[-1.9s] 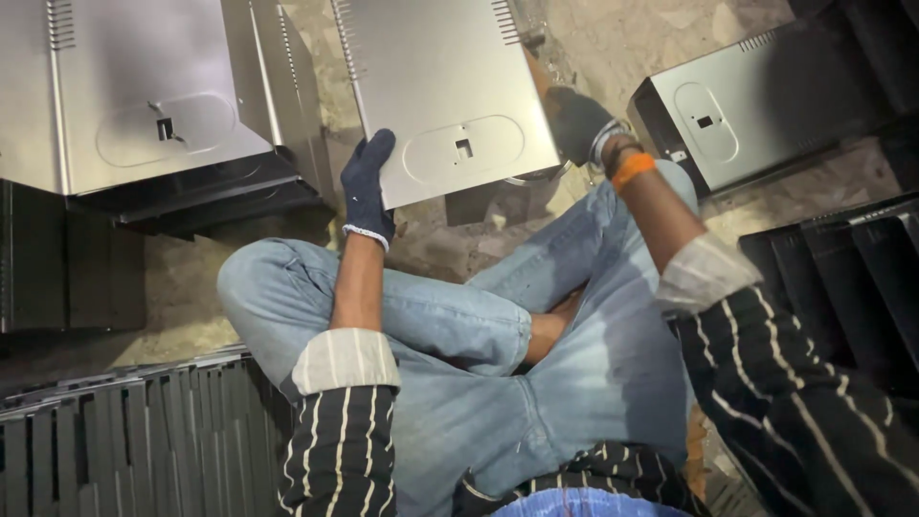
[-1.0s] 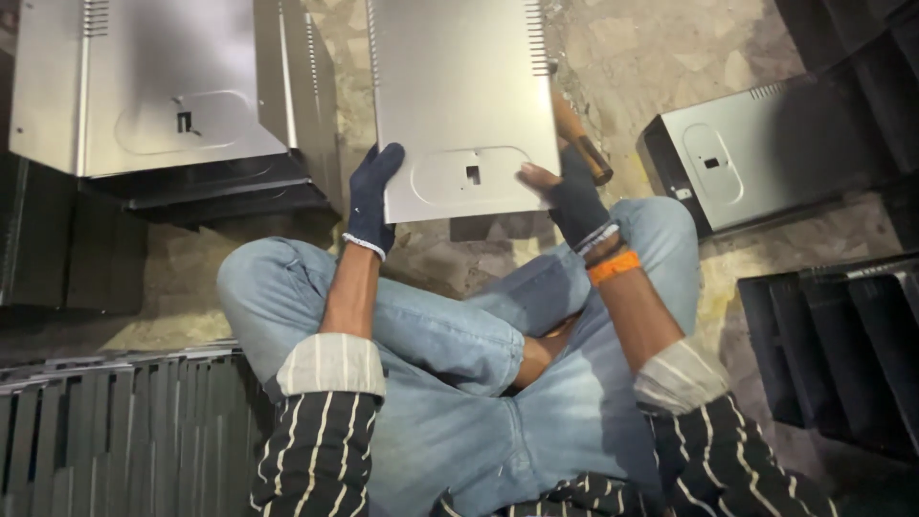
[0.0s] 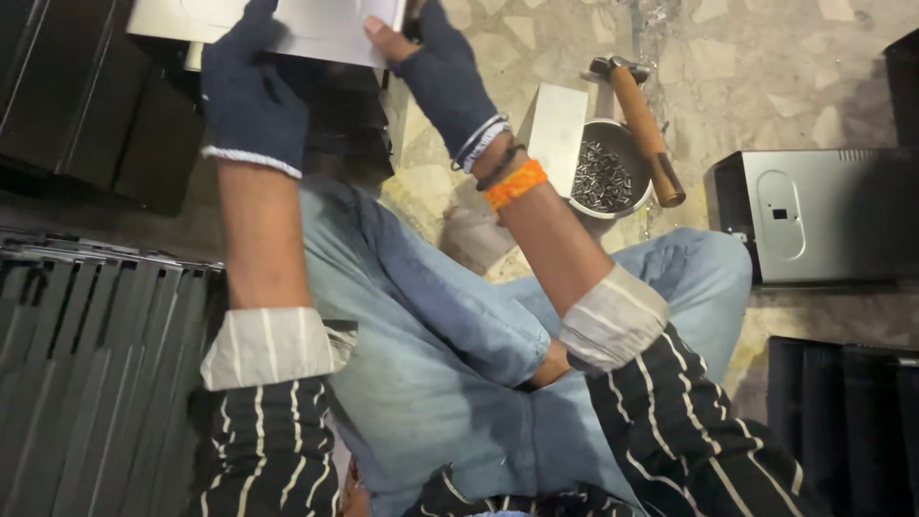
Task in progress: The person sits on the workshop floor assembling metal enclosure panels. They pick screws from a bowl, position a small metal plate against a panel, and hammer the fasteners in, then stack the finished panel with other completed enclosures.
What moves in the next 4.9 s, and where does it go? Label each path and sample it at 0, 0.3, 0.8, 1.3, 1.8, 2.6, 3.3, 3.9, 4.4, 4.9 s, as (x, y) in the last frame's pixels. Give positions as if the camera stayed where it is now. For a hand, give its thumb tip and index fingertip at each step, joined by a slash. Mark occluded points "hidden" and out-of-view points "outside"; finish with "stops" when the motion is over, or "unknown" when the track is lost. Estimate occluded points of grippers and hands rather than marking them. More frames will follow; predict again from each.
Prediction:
silver vented enclosure panel: (294, 20) (266, 29) (353, 1) stops
left hand: (265, 35)/outside (234, 40)/(249, 23) (463, 123)/(448, 121) (520, 184)/(529, 163) (522, 180)/(527, 160) (529, 163)/(530, 154) (530, 169)/(532, 157) (528, 167)/(529, 148) (525, 164)/(526, 156) (529, 166)/(526, 158)
right hand: (374, 28)/(385, 10) (372, 47)/(380, 14) (603, 180)/(609, 173) (590, 202)/(593, 186) (598, 193)/(603, 193) (575, 180)/(580, 161) (563, 199)/(558, 188) (551, 197)/(560, 193) (555, 194)/(565, 174) (595, 174)/(594, 169)

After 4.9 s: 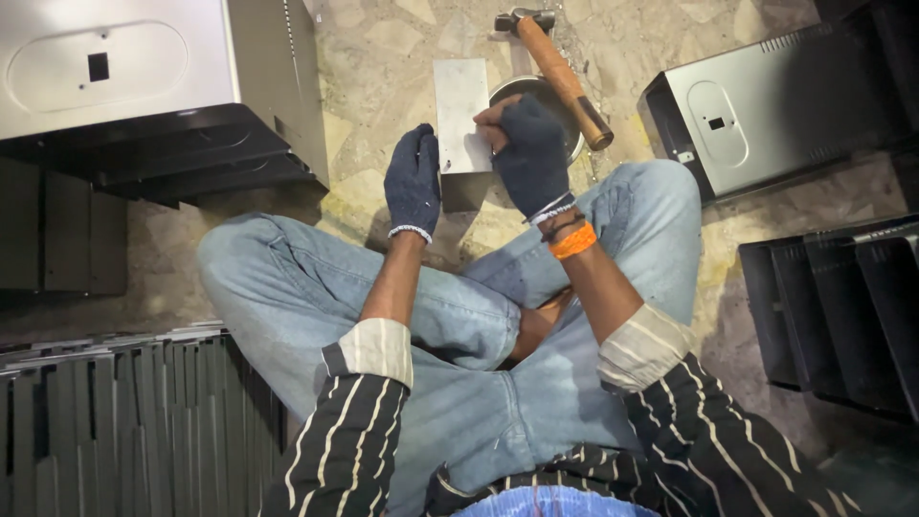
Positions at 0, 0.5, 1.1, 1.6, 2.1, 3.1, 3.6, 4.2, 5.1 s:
silver vented enclosure panel: (764, 111) (764, 111) (764, 111) (764, 111) (770, 106) (788, 101) (776, 102) (633, 84) (467, 100)
rectangular metal block: (462, 116) (465, 117) (463, 126) (463, 141) (474, 155) (474, 155) (474, 155) hidden hidden
left hand: (428, 139)/(426, 130) (425, 155)/(429, 126) (440, 168)/(428, 131) (439, 165)/(430, 131) (414, 144)/(408, 120) (670, 131)/(665, 109) (723, 121)/(733, 129) (625, 180)/(633, 155) (406, 147)/(396, 112)
right hand: (486, 128)/(483, 124) (496, 109)/(492, 76) (468, 82)/(460, 80) (484, 111)/(477, 95) (681, 100)/(696, 90) (740, 141)/(745, 134) (818, 149)/(813, 144) (715, 137)/(671, 117) (547, 168)/(561, 109)

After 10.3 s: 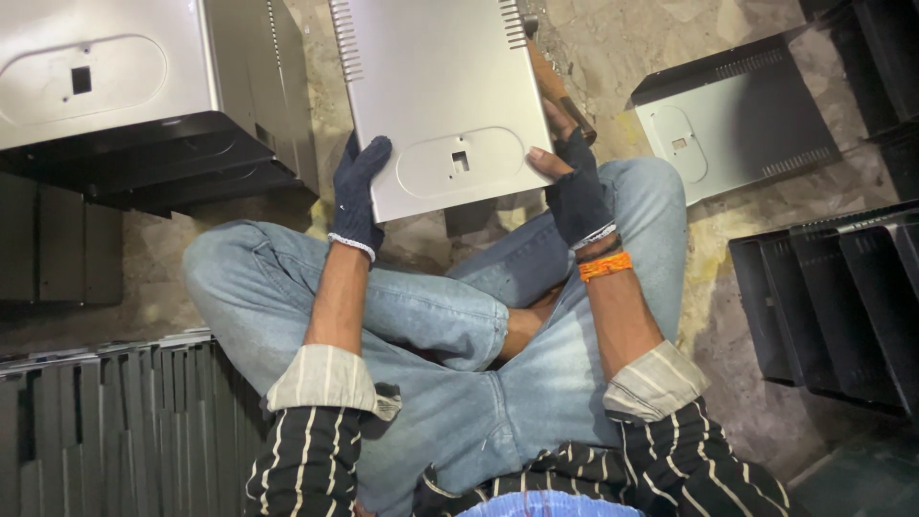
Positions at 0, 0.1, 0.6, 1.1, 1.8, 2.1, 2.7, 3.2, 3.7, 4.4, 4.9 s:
wooden-handled hammer: (549, 80) (549, 80) (549, 80) (540, 77) (592, 175) (536, 199) (525, 206) (525, 190) (522, 197) stops
right hand: (534, 155)/(542, 104) (534, 155)/(542, 103) (544, 131)/(556, 105) (545, 93)/(557, 86) (558, 193)/(581, 182) (512, 231)/(538, 197) (504, 224)/(531, 202) (501, 217)/(526, 184) (505, 220)/(527, 196) (499, 225)/(527, 200) (494, 226)/(525, 201)

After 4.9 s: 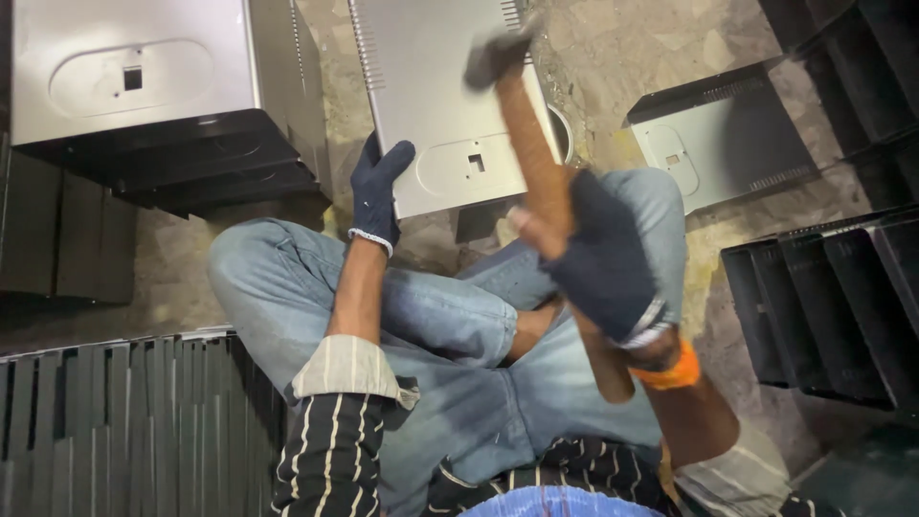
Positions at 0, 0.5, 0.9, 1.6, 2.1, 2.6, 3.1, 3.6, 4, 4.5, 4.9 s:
silver vented enclosure panel: (454, 90) (460, 86) (461, 90) (458, 94) (456, 95) (452, 100) (458, 100) (455, 99) (454, 107) (472, 94) outside
wooden-handled hammer: (547, 187) (541, 192) (537, 253) (541, 227) (561, 190) (545, 224) (551, 225) (585, 66) hidden hidden hidden
left hand: (408, 147)/(399, 124) (413, 150)/(403, 125) (410, 148)/(401, 124) (411, 147)/(402, 124) (411, 147)/(402, 121) (410, 146)/(401, 122) (413, 154)/(404, 130) (412, 159)/(406, 135) (408, 165)/(402, 142) (409, 150)/(396, 114) (322, 95)/(333, 66)
right hand: (516, 217)/(543, 196) (515, 211)/(538, 207) (516, 259)/(527, 235) (512, 247)/(542, 236) (531, 210)/(560, 210) (521, 232)/(545, 225) (531, 218)/(547, 219) (575, 78)/(597, 55) (537, 103)/(540, 91) (532, 157)/(542, 122) (527, 67)/(526, 20)

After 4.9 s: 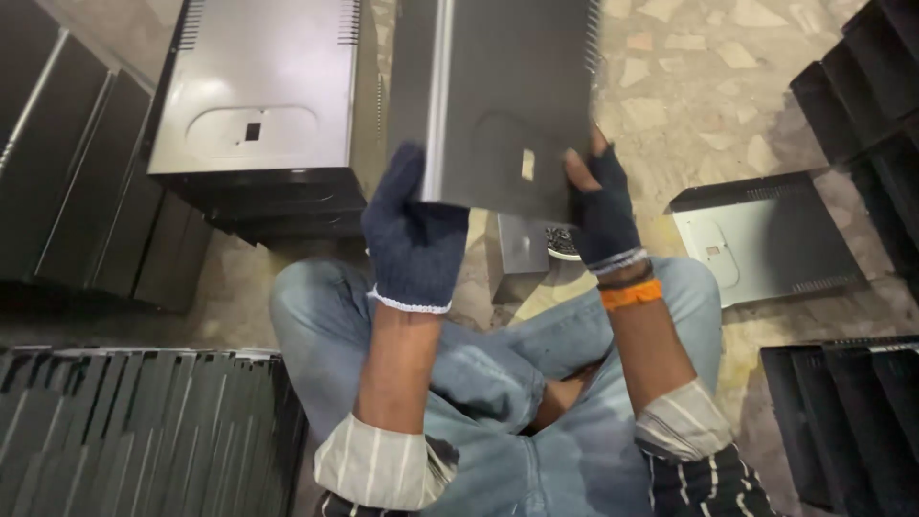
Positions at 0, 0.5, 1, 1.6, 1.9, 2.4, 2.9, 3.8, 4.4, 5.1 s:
silver vented enclosure panel: (503, 89) (419, 63) (260, 60) (203, 78) (215, 77) (236, 91) stops
small dark screw: hidden hidden hidden hidden hidden hidden hidden (562, 199) (525, 246) (540, 239)
left hand: (400, 162)/(412, 140) (484, 121)/(468, 80) (344, 120)/(322, 70) (120, 125)/(57, 152) (130, 133)/(84, 159) (326, 172)/(312, 164) (467, 253)/(479, 230) (473, 222)/(473, 213) (470, 222)/(471, 213) (460, 205)/(461, 198)
right hand: (574, 156)/(577, 117) (489, 84)/(461, 62) (352, 64)/(330, 80) (255, 77)/(310, 53) (305, 58)/(322, 35) (542, 130)/(546, 125) (542, 238)/(551, 228) (563, 199)/(567, 199) (532, 248)/(531, 244) (553, 223)/(551, 231)

